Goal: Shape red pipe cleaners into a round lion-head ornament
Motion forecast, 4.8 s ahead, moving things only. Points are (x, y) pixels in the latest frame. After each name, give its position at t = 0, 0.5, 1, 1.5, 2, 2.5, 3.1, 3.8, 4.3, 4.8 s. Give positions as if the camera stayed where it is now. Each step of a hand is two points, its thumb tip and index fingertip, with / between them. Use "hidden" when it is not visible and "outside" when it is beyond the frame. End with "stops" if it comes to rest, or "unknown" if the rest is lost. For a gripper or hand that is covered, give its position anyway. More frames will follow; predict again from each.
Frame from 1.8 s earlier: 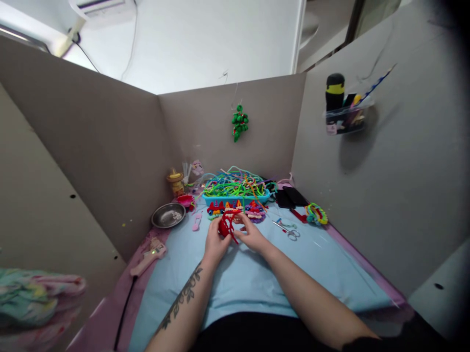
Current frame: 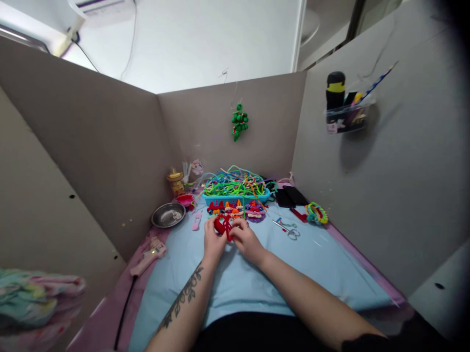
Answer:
red pipe-cleaner ornament: (222, 226) (225, 227) (219, 224) (231, 233) (233, 233) (229, 228) stops
left hand: (226, 231)/(220, 217) (229, 233)/(223, 218) (222, 230)/(216, 216) (233, 239)/(234, 220) (233, 240)/(235, 222) (230, 234)/(228, 220) (227, 231)/(223, 219) (230, 229)/(225, 218) (233, 231)/(230, 225) (228, 227)/(225, 225)
right hand: (233, 237)/(227, 238) (235, 241)/(232, 243) (238, 239)/(231, 239) (238, 230)/(234, 231) (238, 228)/(235, 231) (238, 235)/(230, 232) (236, 234)/(229, 233) (242, 226)/(238, 226) (241, 227)/(239, 228) (244, 222)/(244, 224)

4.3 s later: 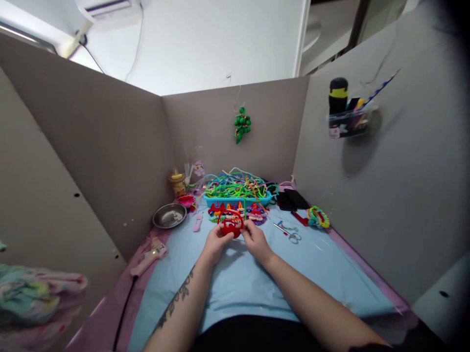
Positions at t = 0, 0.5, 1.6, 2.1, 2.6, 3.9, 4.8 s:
left hand: (234, 233)/(231, 227) (229, 229)/(226, 227) (237, 234)/(236, 229) (233, 233)/(230, 224) (235, 236)/(236, 232) (239, 237)/(233, 238) (232, 232)/(229, 232)

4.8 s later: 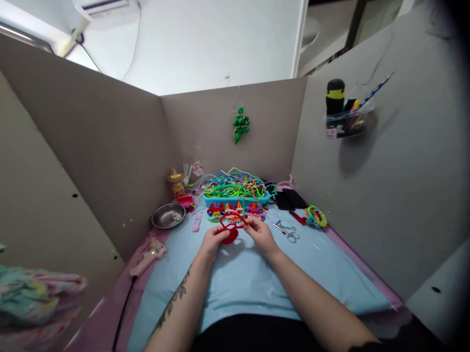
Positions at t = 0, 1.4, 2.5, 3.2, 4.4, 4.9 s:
left hand: (231, 232)/(228, 232) (232, 232)/(230, 229) (230, 233)/(229, 228) (237, 239)/(233, 228) (226, 230)/(221, 223) (226, 230)/(222, 223)
right hand: (243, 226)/(242, 224) (235, 236)/(232, 234) (242, 231)/(239, 222) (253, 218)/(253, 222) (239, 231)/(244, 238) (242, 226)/(249, 236)

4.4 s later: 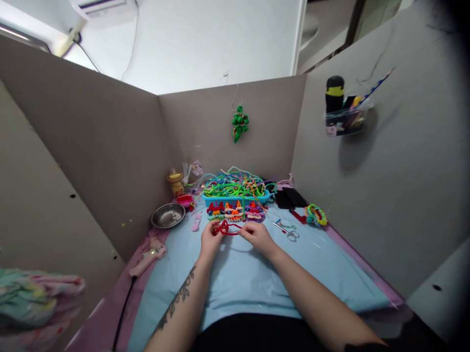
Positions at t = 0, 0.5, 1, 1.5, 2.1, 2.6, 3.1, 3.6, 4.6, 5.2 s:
red pipe-cleaner ornament: (222, 228) (223, 227) (228, 230) (235, 236) (234, 239) (234, 239) (235, 240) (234, 238) (232, 237) (222, 231)
left hand: (226, 229)/(221, 222) (226, 230)/(222, 222) (227, 230)/(228, 225) (233, 234)/(232, 231) (233, 233)/(232, 233) (234, 233)/(233, 233) (235, 235)/(235, 233) (234, 233)/(233, 232) (230, 230)/(229, 228) (217, 222)/(215, 223)
right hand: (239, 230)/(244, 237) (242, 226)/(249, 235) (229, 242)/(229, 243) (242, 230)/(238, 226) (241, 235)/(235, 236) (241, 239)/(237, 236) (239, 242)/(236, 238) (237, 238)/(238, 229) (240, 237)/(241, 237) (263, 228)/(262, 227)

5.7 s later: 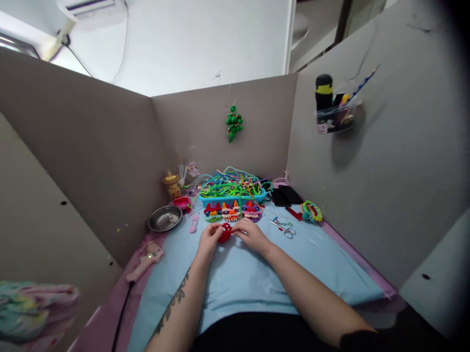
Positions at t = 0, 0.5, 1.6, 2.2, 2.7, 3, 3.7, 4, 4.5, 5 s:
left hand: (225, 228)/(223, 226) (233, 236)/(231, 230) (219, 227)/(217, 224) (224, 228)/(219, 223) (223, 228)/(220, 222) (227, 229)/(224, 221) (232, 233)/(230, 227) (230, 231)/(226, 229) (223, 228)/(219, 226) (224, 231)/(221, 228)
right hand: (234, 232)/(230, 232) (234, 236)/(230, 234) (265, 216)/(262, 212) (238, 228)/(236, 230) (239, 227)/(238, 229) (237, 227)/(234, 229) (233, 233)/(236, 236) (231, 236)/(231, 239) (237, 233)/(232, 232) (234, 242)/(229, 237)

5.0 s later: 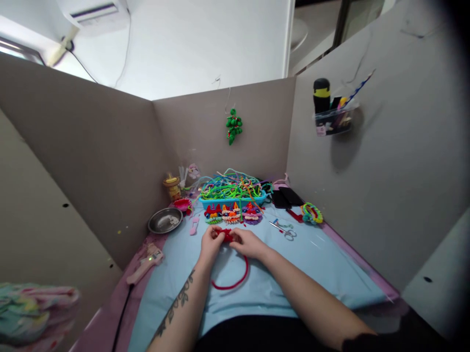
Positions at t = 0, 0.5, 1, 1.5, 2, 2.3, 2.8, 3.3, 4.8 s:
left hand: (225, 233)/(221, 230) (231, 236)/(223, 226) (231, 236)/(223, 228) (232, 237)/(225, 229) (230, 234)/(224, 228) (229, 233)/(221, 226) (229, 234)/(221, 227) (230, 233)/(222, 227) (231, 238)/(222, 218)
right hand: (234, 244)/(229, 239) (236, 236)/(228, 230) (239, 231)/(233, 233) (234, 233)/(234, 237) (233, 233)/(233, 238) (236, 231)/(231, 230) (239, 235)/(230, 234) (243, 237)/(235, 236) (237, 239)/(233, 243)

